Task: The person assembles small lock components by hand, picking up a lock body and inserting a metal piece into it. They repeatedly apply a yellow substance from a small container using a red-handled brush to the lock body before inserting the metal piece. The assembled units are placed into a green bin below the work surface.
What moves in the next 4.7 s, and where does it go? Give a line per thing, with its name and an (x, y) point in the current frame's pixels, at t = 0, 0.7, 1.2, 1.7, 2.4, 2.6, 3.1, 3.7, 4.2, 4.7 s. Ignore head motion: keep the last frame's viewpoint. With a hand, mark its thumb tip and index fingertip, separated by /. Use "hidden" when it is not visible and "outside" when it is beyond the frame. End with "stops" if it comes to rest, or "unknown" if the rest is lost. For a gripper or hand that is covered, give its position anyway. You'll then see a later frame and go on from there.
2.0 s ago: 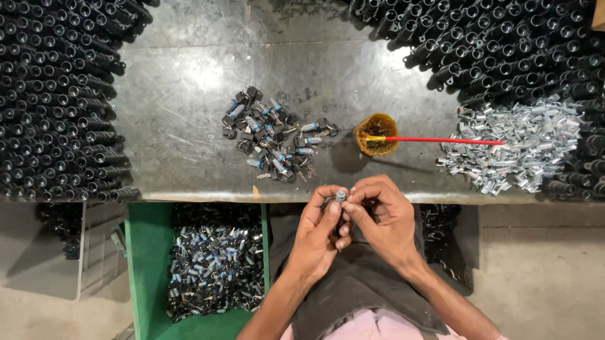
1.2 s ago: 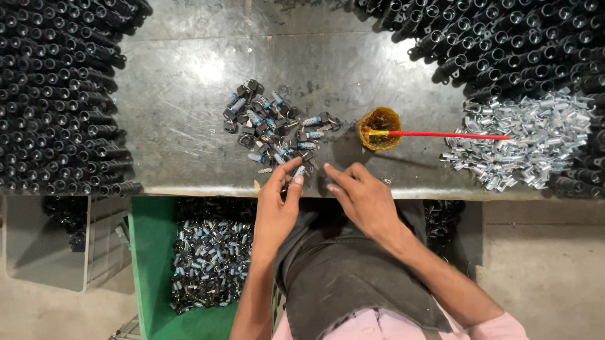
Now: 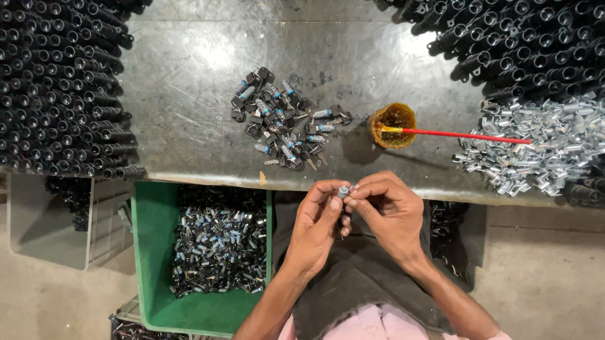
red-handled brush: (457, 135) (457, 135) (457, 135) (457, 135) (468, 163) (472, 164) (460, 141) stops
lock cylinder with key: (343, 193) (349, 195) (349, 196) (359, 207) (357, 152) (361, 158) hidden hidden hidden hidden
lock cylinder with key: (322, 128) (322, 128) (322, 128) (322, 128) (322, 128) (322, 128) (322, 128) (302, 164) (348, 193) (344, 186)
small silver metal piece: (355, 187) (362, 189) (362, 190) (381, 188) hidden hidden hidden hidden (360, 189) (458, 161)
left hand: (338, 199)/(344, 189) (342, 200)/(352, 190) (342, 202)/(353, 190) (350, 204)/(367, 200) (346, 155)/(353, 152) (347, 164)/(355, 161) (258, 213)/(254, 204) (304, 164)/(298, 158) (341, 201)/(349, 192) (335, 196)/(339, 185)
right hand: (353, 200)/(356, 194) (357, 202)/(362, 197) (361, 203)/(365, 197) (365, 214)/(380, 185) (476, 161)/(470, 159) (467, 154)/(469, 147) (376, 201)/(377, 183) (374, 204)/(372, 196) (359, 204)/(362, 198) (429, 167)/(440, 147)

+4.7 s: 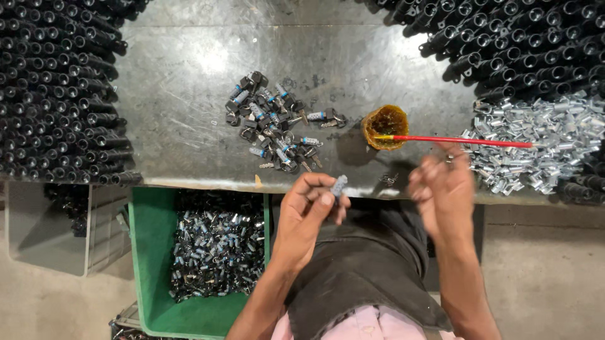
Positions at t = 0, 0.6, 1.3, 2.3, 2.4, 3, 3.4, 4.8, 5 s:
red-handled brush: (454, 141) (458, 161) (454, 132) stops
lock cylinder with key: (337, 187) (353, 151) hidden hidden hidden hidden hidden hidden hidden
lock cylinder with key: hidden hidden hidden (244, 84) (240, 102) (300, 167) (306, 168) (345, 196) (348, 199)
pile of lock cylinders with keys: (278, 123) (278, 123) (264, 120) (272, 117) (279, 125) stops
small silver metal piece: (449, 159) hidden hidden hidden hidden hidden hidden hidden (386, 187)
left hand: (328, 198)/(333, 187) (341, 154)/(351, 151) (310, 116)/(305, 105) (250, 88)/(253, 83) (241, 94)/(249, 95) (310, 167)/(310, 155) (306, 170)/(315, 161) (338, 200)/(346, 191) (339, 204)/(349, 191)
right hand: (421, 166)/(431, 145) (457, 155)/(456, 152) (411, 168)/(409, 160) (411, 186)/(408, 160) (409, 186)/(407, 156) (406, 187)/(391, 164) (343, 193)/(342, 174) (352, 205)/(359, 194) (371, 201)/(385, 169)

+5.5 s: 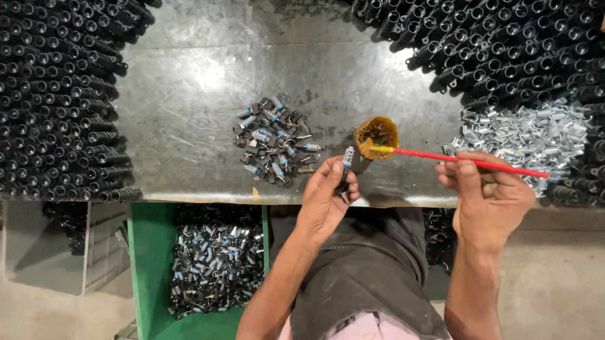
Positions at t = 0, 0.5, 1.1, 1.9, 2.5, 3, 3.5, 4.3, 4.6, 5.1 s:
red-handled brush: (456, 161) (432, 144) (432, 144) (432, 144) (432, 144) (432, 144) (432, 144) (454, 142) (461, 156) (448, 137)
lock cylinder with key: (347, 161) (304, 237) hidden hidden hidden hidden hidden hidden hidden hidden
lock cylinder with key: hidden hidden hidden (318, 190) (348, 200) (346, 196) (338, 197) (357, 173) (355, 155) (304, 241)
small silver metal piece: (403, 199) (427, 200) (356, 186) (371, 195) (368, 192) (365, 199) hidden hidden hidden hidden
left hand: (336, 166)/(344, 162) (302, 239)/(305, 229) (318, 136)/(318, 128) (323, 195)/(326, 184) (333, 217)/(338, 203) (330, 209)/(343, 198) (329, 203)/(340, 191) (348, 180)/(352, 175) (344, 160)/(352, 157) (304, 240)/(306, 231)
right hand: (459, 156)/(459, 150) (403, 190)/(401, 177) (350, 207)/(347, 189) (380, 196)/(382, 194) (373, 206)/(373, 197) (375, 200)/(377, 193) (347, 206)/(351, 199) (448, 145)/(451, 134) (471, 151)/(466, 146) (415, 168)/(416, 159)

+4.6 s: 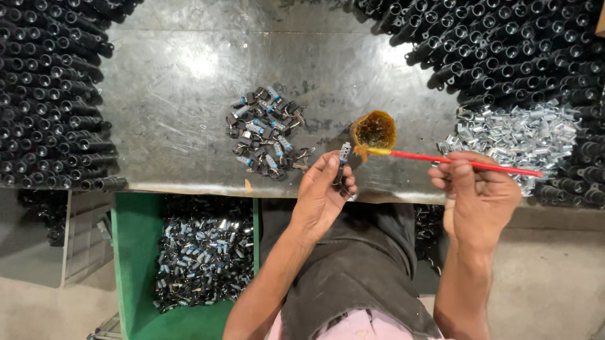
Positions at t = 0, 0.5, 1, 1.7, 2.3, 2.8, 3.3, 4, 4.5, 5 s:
red-handled brush: (451, 161) (439, 141) (439, 141) (439, 141) (439, 141) (443, 144) (452, 165) (432, 157) stops
lock cylinder with key: (343, 156) (288, 244) hidden hidden hidden hidden hidden hidden hidden hidden
lock cylinder with key: hidden hidden (281, 171) (264, 162) (333, 198) (335, 181) (346, 163) hidden hidden hidden
lock cylinder with key: hidden hidden hidden hidden (276, 166) (276, 166) (276, 166) (276, 166) (289, 164) (318, 198)
left hand: (332, 161)/(340, 158) (288, 244)/(291, 234) (287, 174)/(281, 162) (265, 162)/(263, 155) (327, 207)/(338, 196) (328, 191)/(331, 182) (333, 165)/(345, 161) (265, 236)/(254, 229) (293, 168)/(285, 158) (315, 207)/(321, 194)
right hand: (461, 156)/(456, 151) (404, 171)/(406, 162) (350, 209)/(345, 195) (368, 206)/(372, 203) (343, 206)/(346, 202) (426, 150)/(434, 137) (446, 159)/(447, 154) (383, 194)/(378, 183) (336, 203)/(338, 177) (344, 211)/(346, 205)

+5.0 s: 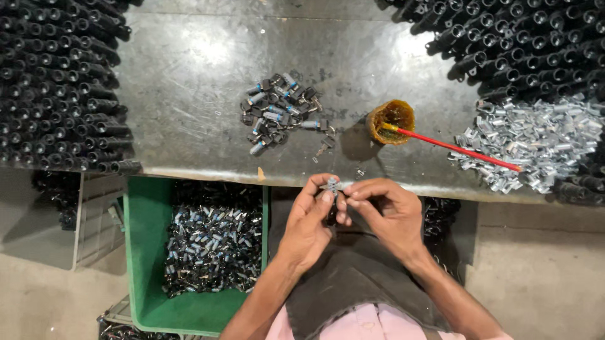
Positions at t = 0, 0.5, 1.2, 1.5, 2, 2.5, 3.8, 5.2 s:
red-handled brush: (451, 147) (451, 147) (462, 162) (458, 152) (457, 145) stops
lock cylinder with key: (332, 187) (349, 193) (360, 150) (346, 194) hidden hidden hidden hidden
lock cylinder with key: (313, 125) (313, 125) (313, 125) (313, 125) (304, 156) (296, 184) (345, 201) hidden
small silver metal piece: (344, 187) (358, 183) hidden hidden hidden hidden (377, 185) hidden
left hand: (328, 196)/(334, 184) (340, 198)/(350, 190) (347, 158)/(356, 154) (342, 197)/(347, 186) (300, 126)/(304, 121) (291, 184)/(306, 182) (338, 201)/(350, 196) (267, 160)/(254, 151)
right hand: (357, 201)/(359, 195) (353, 202)/(365, 188) (464, 162)/(461, 155) (440, 157)/(439, 147) (354, 185)/(354, 168) (345, 198)/(346, 174) (358, 204)/(377, 179) (346, 185)/(345, 165)

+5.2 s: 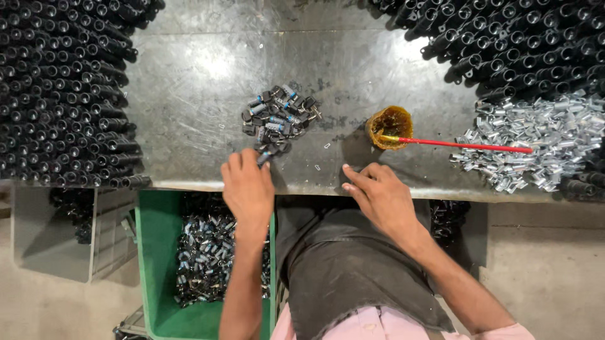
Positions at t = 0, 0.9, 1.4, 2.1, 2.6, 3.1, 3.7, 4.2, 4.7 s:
red-handled brush: (457, 144) (457, 144) (457, 144) (468, 149) (465, 126) stops
lock cylinder with key: (265, 157) (343, 190) (347, 189) (355, 148) (332, 181) hidden hidden hidden hidden
lock cylinder with key: hidden hidden hidden hidden hidden hidden hidden (310, 180) (342, 191)
pile of lock cylinders with keys: (280, 116) (280, 116) (280, 116) (280, 116) (280, 116) (283, 115) (301, 153) (278, 147) (278, 147)
left hand: (269, 167)/(256, 159) (335, 201)/(340, 191) (337, 199)/(345, 193) (342, 152)/(352, 151) (315, 191)/(334, 175) (303, 124)/(294, 98) (307, 139)/(317, 130) (301, 174)/(317, 192) (338, 197)/(344, 186)
right hand: (347, 189)/(345, 169) (350, 203)/(354, 196) (355, 202)/(358, 196) (451, 150)/(450, 143) (414, 174)/(412, 160) (344, 196)/(346, 173) (370, 200)/(371, 191) (364, 199)/(367, 194) (352, 204)/(357, 199)

